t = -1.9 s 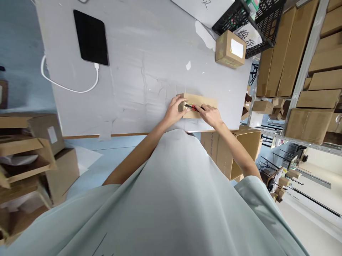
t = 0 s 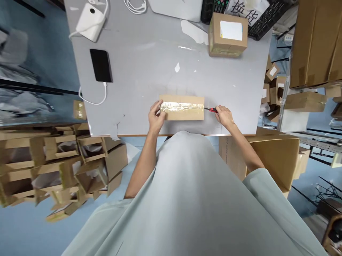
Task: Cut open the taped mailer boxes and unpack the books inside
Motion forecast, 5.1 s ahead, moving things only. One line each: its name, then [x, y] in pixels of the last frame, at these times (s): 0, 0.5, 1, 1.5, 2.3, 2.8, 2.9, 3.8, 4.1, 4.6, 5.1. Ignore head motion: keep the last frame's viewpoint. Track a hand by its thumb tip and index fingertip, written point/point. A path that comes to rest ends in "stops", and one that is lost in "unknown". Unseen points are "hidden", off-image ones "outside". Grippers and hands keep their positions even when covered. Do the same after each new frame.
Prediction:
long taped cardboard box: [182, 108] [171, 106] [188, 111] [185, 113] [184, 113] [184, 113] [185, 114] [188, 114] [188, 114] [186, 110] [184, 110]
red and black utility knife: [213, 110] [200, 113] [210, 106] [207, 114] [177, 124] [174, 122] [173, 122] [178, 132] [189, 131] [210, 120] [206, 113]
left hand: [165, 110]/[162, 101] [147, 107]/[145, 99] unknown
right hand: [217, 113]/[215, 110] [196, 108]/[196, 110] [203, 110]/[206, 108] [202, 117]/[205, 112] [177, 130]/[178, 118] [173, 131]/[178, 118] [173, 132]/[178, 119] [182, 141]/[181, 128] [190, 137]/[191, 126] [210, 124]/[210, 113] [204, 117]/[206, 106]

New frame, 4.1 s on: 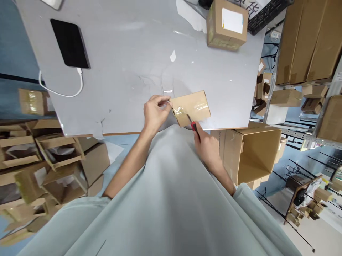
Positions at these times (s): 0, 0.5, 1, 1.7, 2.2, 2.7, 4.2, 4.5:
long taped cardboard box: [191, 109] [189, 105] [187, 105] [189, 106] [190, 108] [190, 107] [167, 115] [172, 110]
red and black utility knife: [194, 127] [214, 116] [209, 108] [209, 108] [211, 118] [210, 111] [193, 106] [198, 106]
left hand: [171, 103]/[172, 98] [204, 110]/[206, 107] [204, 109]/[205, 105] [205, 109]/[206, 106] [205, 111]/[207, 109] [205, 111]/[208, 108] [140, 118]/[140, 108] [142, 110]/[145, 103]
right hand: [196, 132]/[195, 122] [214, 120]/[213, 108] [207, 112]/[209, 101] [209, 116]/[211, 104] [214, 126]/[214, 115] [207, 118]/[213, 107] [189, 109]/[190, 112] [195, 111]/[195, 113]

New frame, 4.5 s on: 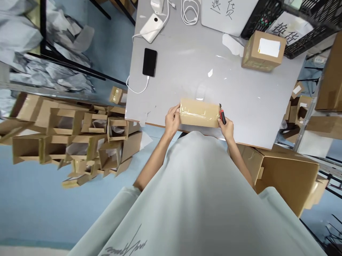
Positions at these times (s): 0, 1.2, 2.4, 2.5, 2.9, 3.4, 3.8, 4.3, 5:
long taped cardboard box: [199, 114] [207, 113] [209, 113] [208, 112] [209, 113] [200, 114] [208, 116] [198, 115] [217, 119]
red and black utility knife: [222, 115] [201, 114] [199, 111] [211, 114] [235, 120] [236, 121] [227, 125] [223, 121] [233, 116]
left hand: [178, 109]/[181, 105] [194, 118]/[197, 108] [193, 118]/[195, 107] [193, 117]/[195, 106] [194, 116]/[194, 107] [184, 115]/[182, 106] [189, 116]/[191, 104] [178, 111]/[179, 105] [202, 107]/[204, 103]
right hand: [219, 118]/[218, 120] [200, 116]/[204, 114] [202, 114]/[204, 113] [211, 117]/[214, 116] [236, 122]/[236, 123] [232, 120]/[232, 123] [224, 119]/[225, 124] [219, 118]/[220, 122] [233, 119]/[235, 112]

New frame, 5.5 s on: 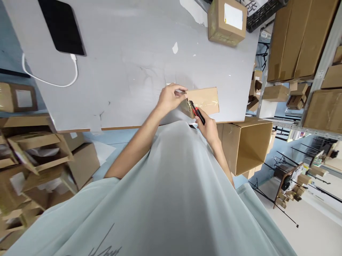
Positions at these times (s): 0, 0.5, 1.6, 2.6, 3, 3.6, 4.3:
red and black utility knife: [198, 113] [186, 110] [227, 110] [249, 102] [245, 102] [243, 104] [244, 105]
left hand: [186, 97]/[188, 92] [186, 97]/[188, 93] [185, 96]/[186, 92] [212, 106]/[212, 102] [210, 106]/[211, 102] [211, 106]/[212, 103] [208, 106]/[210, 102]
right hand: [197, 117]/[195, 107] [192, 115]/[195, 106] [215, 119]/[215, 110] [221, 112]/[218, 104] [218, 110]/[216, 101] [218, 114]/[217, 107] [218, 117]/[217, 109]

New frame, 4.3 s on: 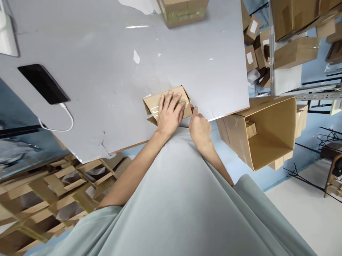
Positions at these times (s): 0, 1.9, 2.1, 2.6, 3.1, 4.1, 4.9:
long taped cardboard box: [167, 105] [132, 113] [135, 115] [117, 126] [135, 119] [146, 121] [142, 117]
red and black utility knife: [192, 109] [207, 105] stops
yellow and purple book: hidden [156, 112] [156, 112] [156, 112] [156, 112] [156, 112] [164, 107]
right hand: [197, 119]/[196, 108] [183, 104]/[186, 100] [185, 110]/[189, 99] [183, 105]/[176, 88] [174, 81]/[172, 71] [176, 111]/[173, 109] [178, 110]/[176, 101]

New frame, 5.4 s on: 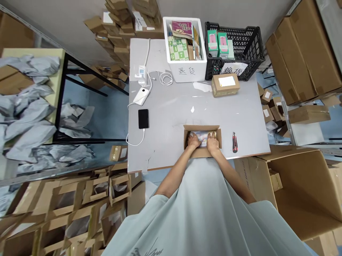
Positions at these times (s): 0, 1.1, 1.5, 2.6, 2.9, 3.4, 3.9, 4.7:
yellow and purple book: [203, 138] [205, 144] [208, 138] [213, 135] [201, 135] [203, 144] [203, 144] [239, 139]
translucent plastic sleeve: [203, 138] [205, 144] [207, 138] [213, 133] [201, 133] [202, 144] [204, 149] [203, 137]
left hand: [200, 143]/[193, 134] [204, 146]/[205, 139] [208, 143]/[207, 138] [205, 143]/[205, 140] [194, 137]/[193, 134] [193, 141]/[193, 141] [196, 143]/[197, 141] [192, 138]/[198, 137]
right hand: [211, 140]/[209, 134] [210, 150]/[206, 137] [209, 150]/[209, 141] [222, 148]/[218, 146] [223, 151]/[226, 139] [219, 150]/[213, 143] [213, 147]/[213, 147] [246, 141]/[247, 145]

